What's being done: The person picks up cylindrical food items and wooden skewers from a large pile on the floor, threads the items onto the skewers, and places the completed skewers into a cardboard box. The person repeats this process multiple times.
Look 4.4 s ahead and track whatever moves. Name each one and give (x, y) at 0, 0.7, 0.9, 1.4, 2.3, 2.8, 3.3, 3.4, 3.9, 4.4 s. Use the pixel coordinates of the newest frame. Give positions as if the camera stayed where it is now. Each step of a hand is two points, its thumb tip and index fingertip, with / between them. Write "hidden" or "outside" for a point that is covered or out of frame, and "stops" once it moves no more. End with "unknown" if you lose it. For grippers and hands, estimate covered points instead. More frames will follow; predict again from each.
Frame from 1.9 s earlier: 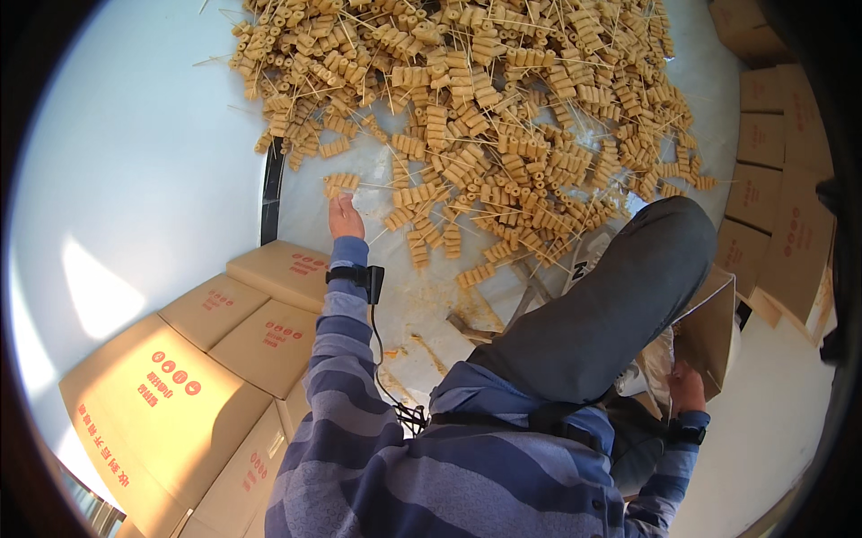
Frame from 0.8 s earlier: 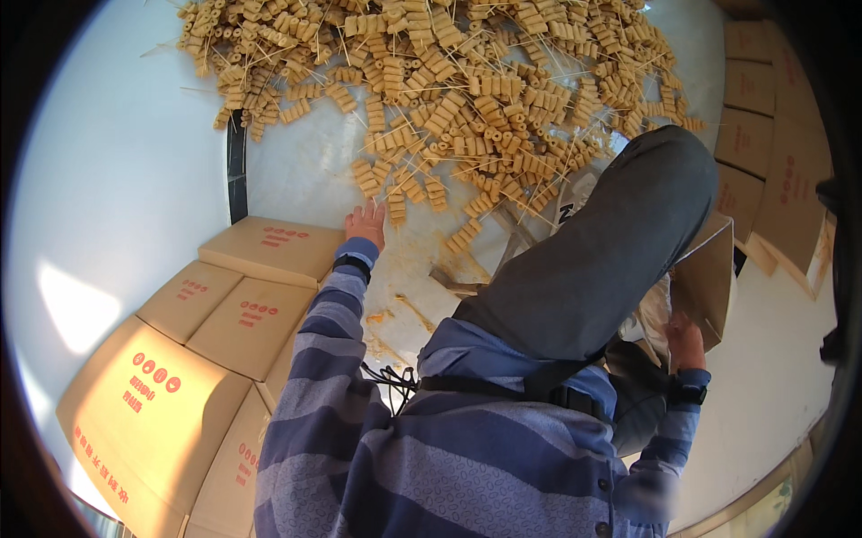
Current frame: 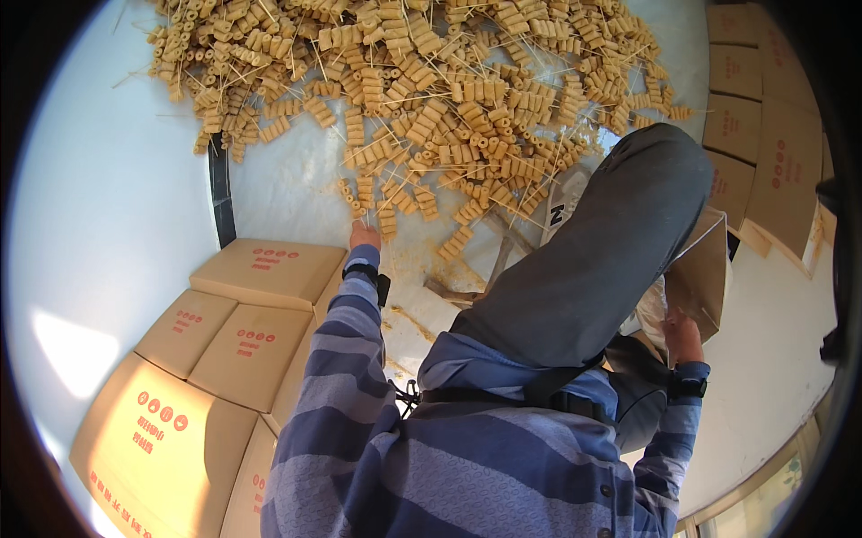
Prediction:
bunch of skewered tofu rolls: (357, 198) (366, 115) (376, 109) (379, 125) (667, 235) (709, 267) (729, 251) (717, 257) (694, 269) (754, 242)
left hand: (369, 223)/(364, 223) (373, 143)/(359, 138) (388, 133)/(371, 135) (388, 156)/(393, 159) (625, 327)/(628, 332) (632, 344)/(628, 333) (638, 332)/(632, 295) (656, 322)/(647, 280) (696, 326)/(666, 329) (439, 176)/(433, 161)
right hand: (666, 323)/(671, 320) (662, 321)/(666, 318) (662, 322)/(666, 318) (661, 321)/(666, 318) (638, 331)/(623, 307) (720, 303)/(700, 290) (702, 305)/(682, 297) (689, 305)/(666, 298) (673, 343)/(655, 345) (717, 308)/(702, 310)

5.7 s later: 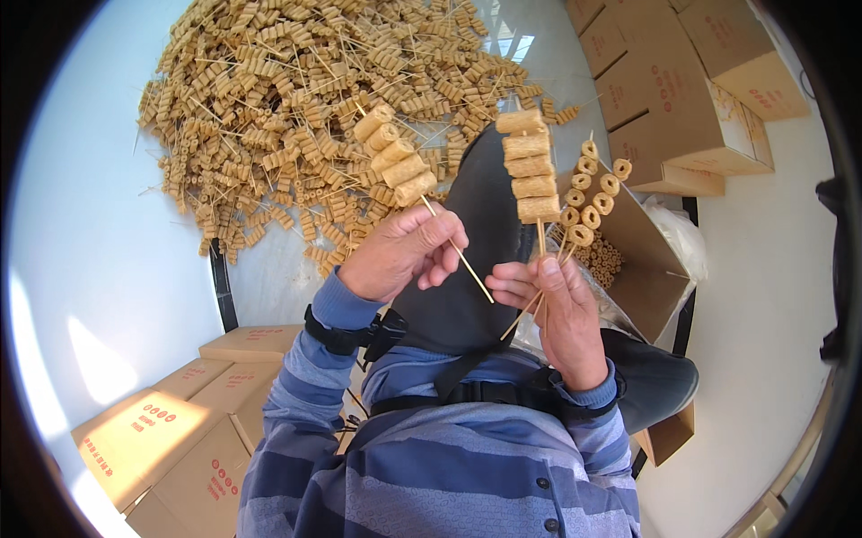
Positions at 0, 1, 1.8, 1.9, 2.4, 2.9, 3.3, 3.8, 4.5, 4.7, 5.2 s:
bunch of skewered tofu rolls: (539, 178) (590, 229) (585, 237) (582, 237) (566, 243) (564, 245) (552, 251) (559, 261) (562, 261) (559, 264) (604, 270)
left hand: (442, 218)/(454, 245) (572, 221)/(569, 187) (550, 218)/(562, 183) (548, 220)/(563, 190) (538, 236)/(563, 208) (528, 222)/(566, 215) (515, 215)/(553, 204) (518, 236)/(562, 221) (540, 241)/(574, 224) (540, 243)/(578, 228) (604, 272)/(604, 219)
right hand: (554, 260)/(531, 272) (577, 307)/(571, 307) (578, 307)/(562, 315) (576, 309)/(559, 316) (568, 313)/(545, 320) (558, 314)/(544, 323) (573, 312)/(547, 325) (576, 316)/(540, 339) (588, 311)/(544, 329) (582, 311)/(538, 329) (584, 322)/(625, 254)

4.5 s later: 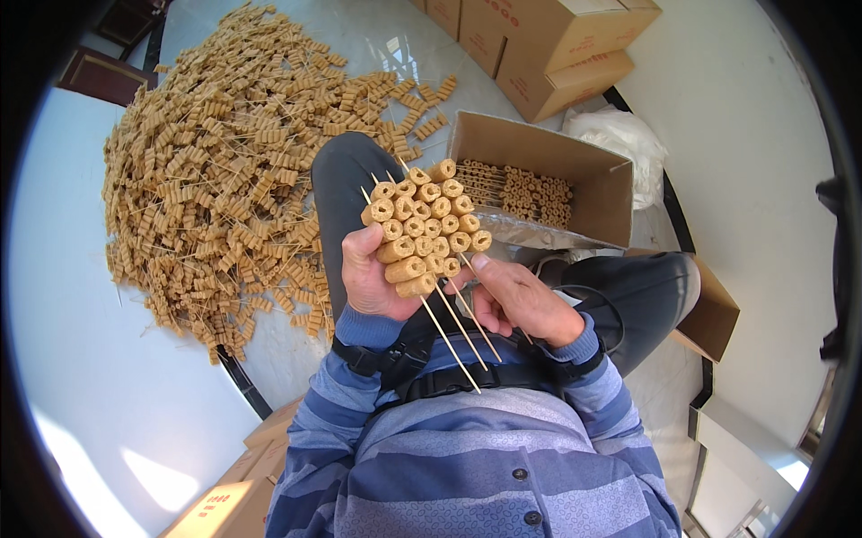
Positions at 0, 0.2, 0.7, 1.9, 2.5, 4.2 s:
bunch of skewered tofu rolls: (423, 226) (422, 230) (471, 209) (499, 191) (477, 213) hidden
left hand: (368, 224)/(424, 186) (369, 225)/(429, 187) (450, 214)/(459, 164) (334, 147)/(304, 128) (360, 157)/(341, 134) (348, 292)/(335, 282)
right hand: (481, 256)/(457, 293) (476, 260)/(452, 297) (465, 270)/(504, 181) (509, 214)/(507, 172) (481, 230)/(475, 197) (511, 195)/(509, 179)

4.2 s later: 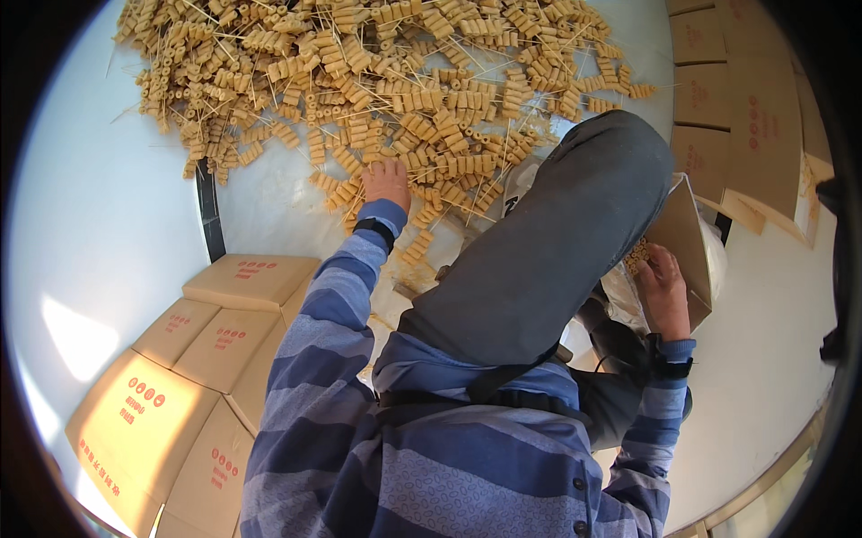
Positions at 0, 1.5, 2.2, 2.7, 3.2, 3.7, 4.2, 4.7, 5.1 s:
bunch of skewered tofu rolls: hidden (565, 126) (602, 128) (584, 111) (563, 126) (612, 185) (644, 220) (657, 247) (643, 262)
left hand: (400, 186)/(392, 164) (489, 283)/(504, 299) (353, 212)/(338, 203) (367, 199)/(362, 201) (392, 200)/(410, 206) (547, 296)/(549, 306) (526, 311)/(526, 275) (533, 199)/(552, 175) (608, 283)/(639, 216)
right hand: (646, 265)/(652, 247) (538, 221)/(494, 193) (581, 195)/(536, 200) (560, 191)/(518, 190) (552, 209)/(516, 216) (584, 279)/(533, 280) (602, 300)/(561, 301) (615, 306)/(574, 287) (616, 317)/(581, 305)

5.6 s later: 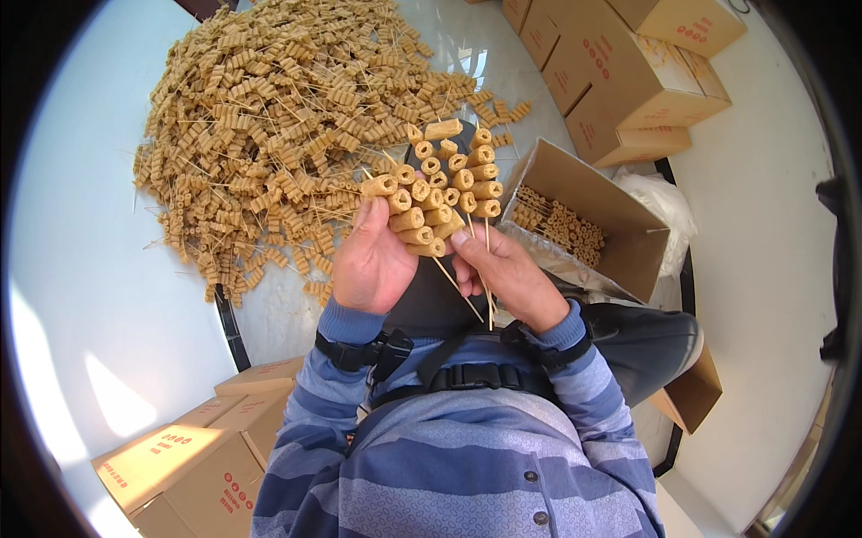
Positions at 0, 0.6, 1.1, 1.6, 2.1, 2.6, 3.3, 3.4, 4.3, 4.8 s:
bunch of skewered tofu rolls: (432, 191) (435, 189) (417, 187) (416, 192) (407, 194) (417, 206) (428, 206) (416, 205) (430, 218) (425, 192)
left hand: (370, 197)/(405, 172) (382, 190)/(412, 175) (346, 184)/(375, 173) (356, 179)/(402, 156) (336, 179)/(376, 156) (361, 185)/(411, 154) (371, 187)/(415, 168) (360, 185)/(406, 165) (371, 197)/(442, 173) (398, 189)/(438, 158)
right hand: (461, 234)/(445, 254) (446, 240)/(431, 251) (458, 237)/(442, 241) (450, 252)/(429, 261) (468, 243)/(448, 263) (469, 256)/(442, 290) (463, 246)/(461, 267) (477, 237)/(473, 250) (465, 273)/(465, 281) (423, 253)/(463, 173)

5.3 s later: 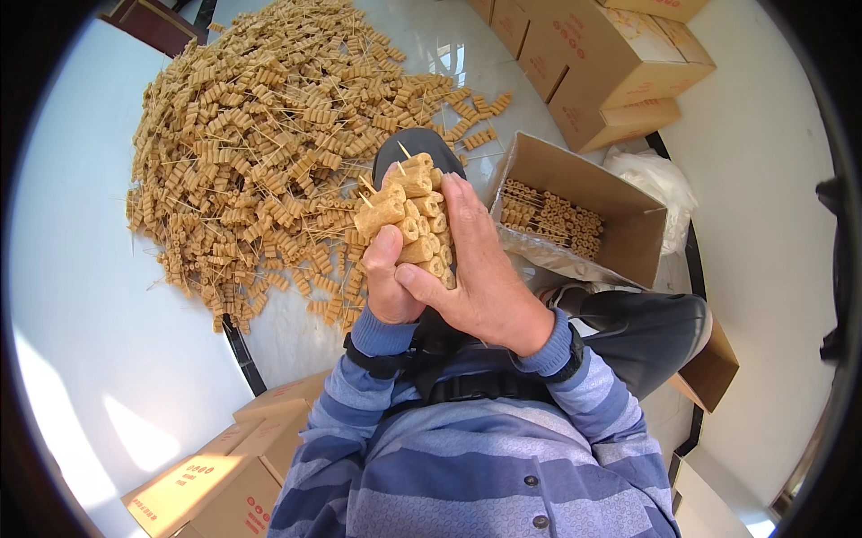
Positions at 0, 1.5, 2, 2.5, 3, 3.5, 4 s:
bunch of skewered tofu rolls: (408, 218) (585, 168) (574, 201) (566, 204) (548, 200) (518, 198) (507, 199)
left hand: (375, 229)/(411, 175) (550, 180)/(545, 166) (516, 233)/(515, 209) (504, 235)/(505, 221) (505, 239)/(497, 232) (508, 240)/(502, 234) (508, 242)/(505, 234)
right hand: (407, 275)/(455, 179) (584, 196)/(597, 154) (579, 224)/(585, 187) (570, 226)/(581, 186) (550, 221)/(560, 182) (525, 208)/(523, 180) (516, 208)/(509, 181)

